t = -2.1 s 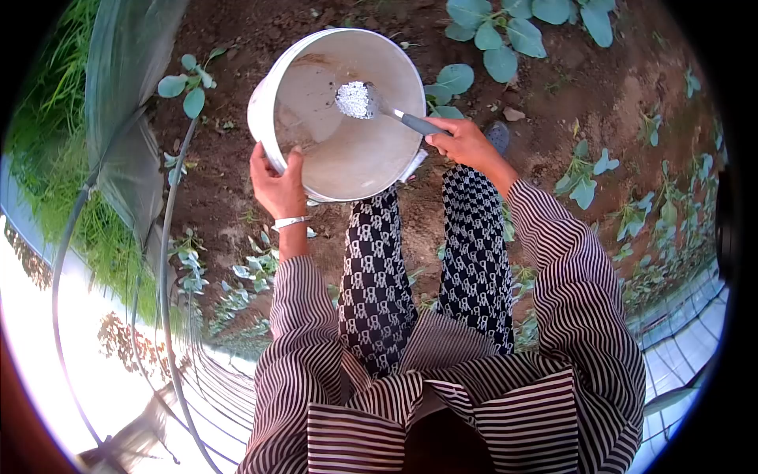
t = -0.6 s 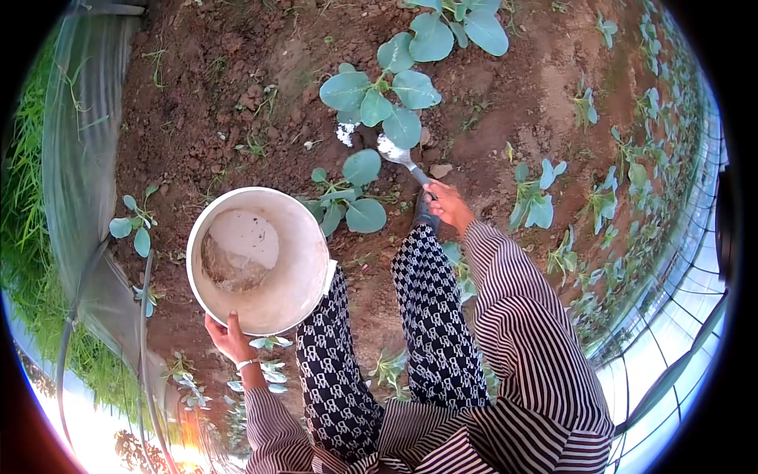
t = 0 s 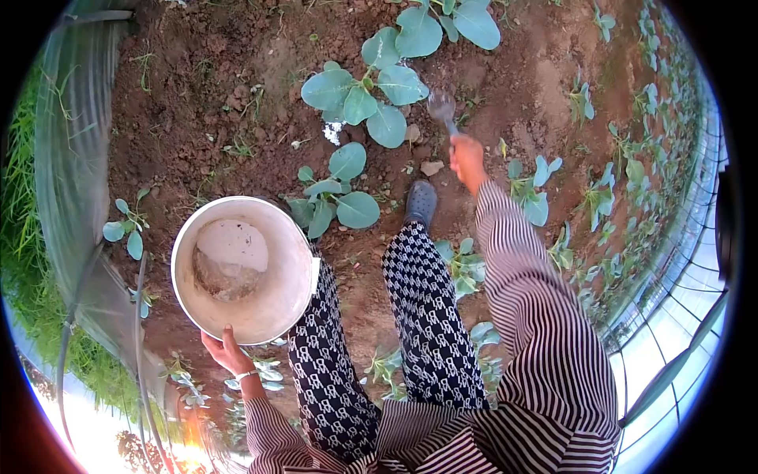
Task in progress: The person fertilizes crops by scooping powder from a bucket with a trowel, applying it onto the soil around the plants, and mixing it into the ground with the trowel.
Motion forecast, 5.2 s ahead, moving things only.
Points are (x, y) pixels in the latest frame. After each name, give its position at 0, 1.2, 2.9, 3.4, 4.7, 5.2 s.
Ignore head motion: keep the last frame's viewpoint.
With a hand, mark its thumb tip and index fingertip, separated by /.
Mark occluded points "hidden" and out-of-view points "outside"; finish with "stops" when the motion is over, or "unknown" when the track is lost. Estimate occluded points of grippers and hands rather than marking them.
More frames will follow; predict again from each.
white plastic bucket: (243, 270) (219, 295) (295, 279) (325, 275) outside hidden
spoon-like metal trowel with gray handle: (449, 121) (390, 126) (469, 66) (428, 44) hidden outside
left hand: (226, 327)/(207, 320) (219, 360)/(211, 355) (299, 377)/(283, 362) (358, 373)/(333, 367) unknown
right hand: (454, 138)/(450, 141) (373, 143)/(389, 134) (448, 78)/(451, 85) (432, 54)/(429, 38) unknown

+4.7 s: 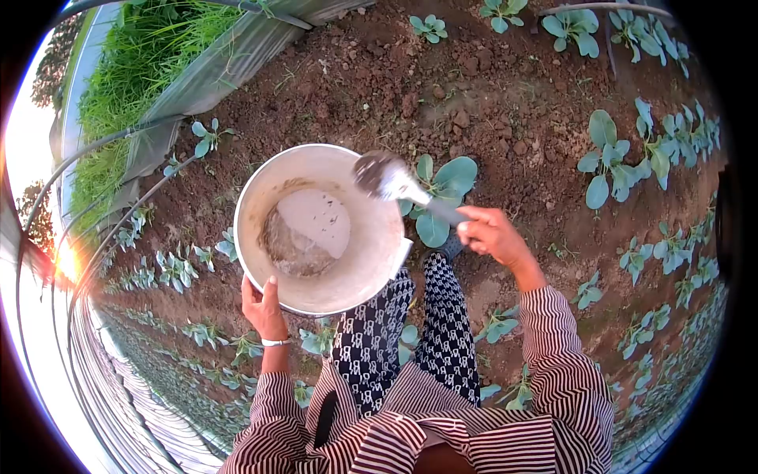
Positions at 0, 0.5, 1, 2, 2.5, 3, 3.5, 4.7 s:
white plastic bucket: (319, 230) (369, 179) (341, 138) (327, 133) (326, 131) (337, 131) (339, 131) (348, 136)
spoon-like metal trowel with gray handle: (412, 193) (397, 162) (387, 143) (377, 86) (379, 79) (383, 62) (358, 138) (493, 172)
left hand: (272, 279)/(253, 265) (351, 218)/(328, 188) (325, 149)/(303, 142) (307, 158)/(292, 148) (307, 156)/(292, 147) (322, 153)/(303, 143) (321, 147)/(304, 140) (313, 138)/(303, 132)
right hand: (462, 226)/(448, 219) (392, 185)/(396, 185) (406, 155)/(405, 157) (385, 81)/(386, 82) (388, 73)/(389, 76) (397, 63)/(395, 68) (360, 149)/(366, 149) (498, 190)/(502, 178)

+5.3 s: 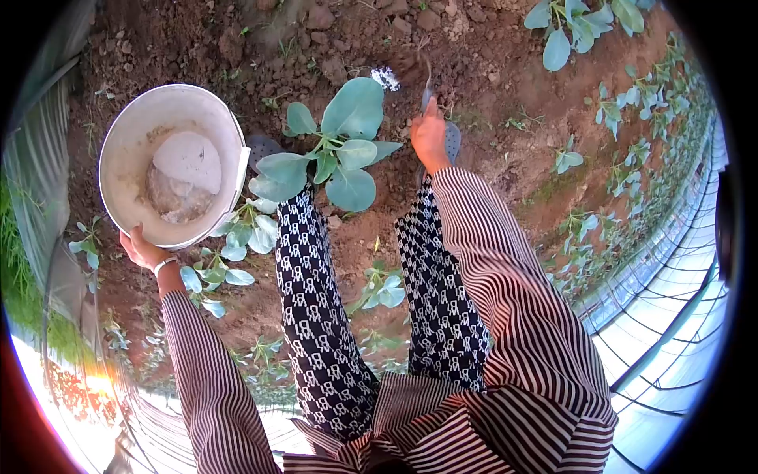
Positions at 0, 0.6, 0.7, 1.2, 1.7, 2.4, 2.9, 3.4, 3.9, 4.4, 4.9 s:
white plastic bucket: (172, 166) (170, 165) (171, 163) (165, 271) (232, 442) hidden hidden hidden hidden hidden (134, 457)
spoon-like metal trowel with gray handle: (428, 83) (415, 83) (422, 53) (563, 129) (605, 353) hidden hidden hidden hidden hidden hidden
left hand: (135, 224)/(126, 219) (132, 222)/(124, 217) (133, 221)/(125, 217) (152, 350)/(138, 330) outside/(192, 457) unknown
right hand: (413, 117)/(432, 94) (429, 109)/(429, 79) (430, 96)/(435, 64) (566, 159)/(568, 134) (604, 364)/(599, 363) unknown

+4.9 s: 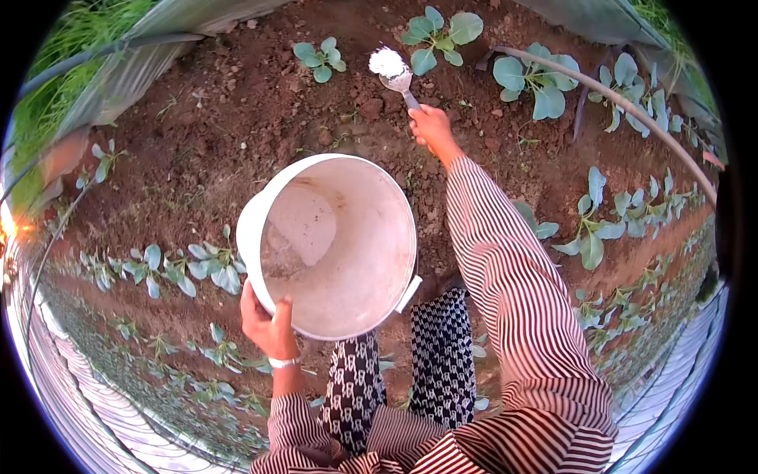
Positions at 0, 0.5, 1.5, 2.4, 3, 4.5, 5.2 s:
white plastic bucket: (328, 245) (376, 219) (414, 200) (407, 209) (420, 203) (416, 186) (387, 192)
spoon-like metal trowel with gray handle: (403, 88) (424, 104) (503, 140) (400, 197) (477, 191) (475, 89) (438, 124)
left hand: (285, 300)/(253, 277) (349, 269)/(317, 245) (382, 228)/(353, 210) (392, 238)/(364, 216) (394, 232)/(367, 212) (409, 228)/(378, 201) (397, 233)/(365, 206)
right hand: (410, 111)/(408, 112) (436, 124)/(434, 126) (503, 144)/(502, 150) (412, 207)/(413, 213) (502, 223)/(496, 208) (488, 85)/(490, 89) (452, 117)/(454, 122)

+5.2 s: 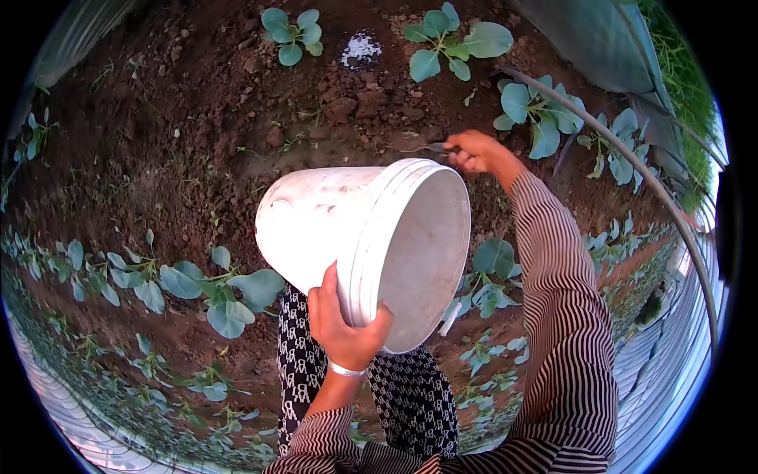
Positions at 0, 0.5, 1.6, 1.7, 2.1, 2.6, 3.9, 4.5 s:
white plastic bucket: (367, 249) (347, 249) (352, 261) (352, 263) (377, 264) (402, 285) (410, 281) (410, 280)
spoon-like metal trowel with gray handle: (426, 147) (391, 78) (407, 65) (426, 114) (473, 178) (391, 235) (469, 302) (474, 264)
left hand: (376, 307)/(334, 268) (369, 304)/(327, 262) (363, 310)/(321, 272) (360, 310)/(320, 273) (354, 305)/(315, 272) (366, 320)/(331, 288) (380, 330)/(359, 302) (384, 330)/(360, 301)
right hand: (447, 141)/(446, 148) (412, 73)/(415, 80) (436, 104)/(430, 92) (445, 128)/(433, 107) (496, 206)/(493, 183) (410, 265)/(405, 243) (472, 332)/(473, 317) (462, 285)/(477, 272)

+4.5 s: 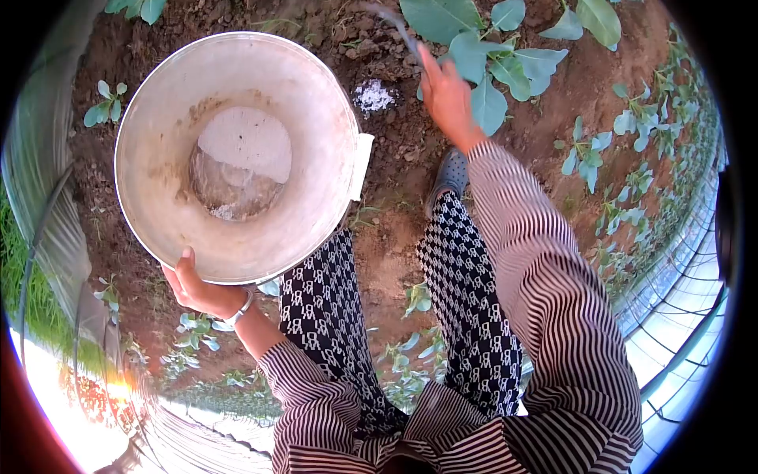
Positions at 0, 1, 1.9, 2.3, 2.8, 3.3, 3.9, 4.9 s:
white plastic bucket: (237, 158) (242, 158) (345, 212) (599, 307) (693, 322) hidden hidden (616, 265)
spoon-like metal trowel with gray handle: (409, 41) (415, 132) (522, 239) (587, 276) (658, 314) hidden hidden outside
left hand: (182, 253)/(174, 234) (183, 254)/(182, 240) (269, 354)/(238, 330) (636, 432)/(638, 424) unknown
right hand: (427, 78)/(424, 46) (400, 150)/(408, 143) (518, 271)/(504, 258) (579, 298)/(575, 297) (646, 340)/(641, 335) unknown

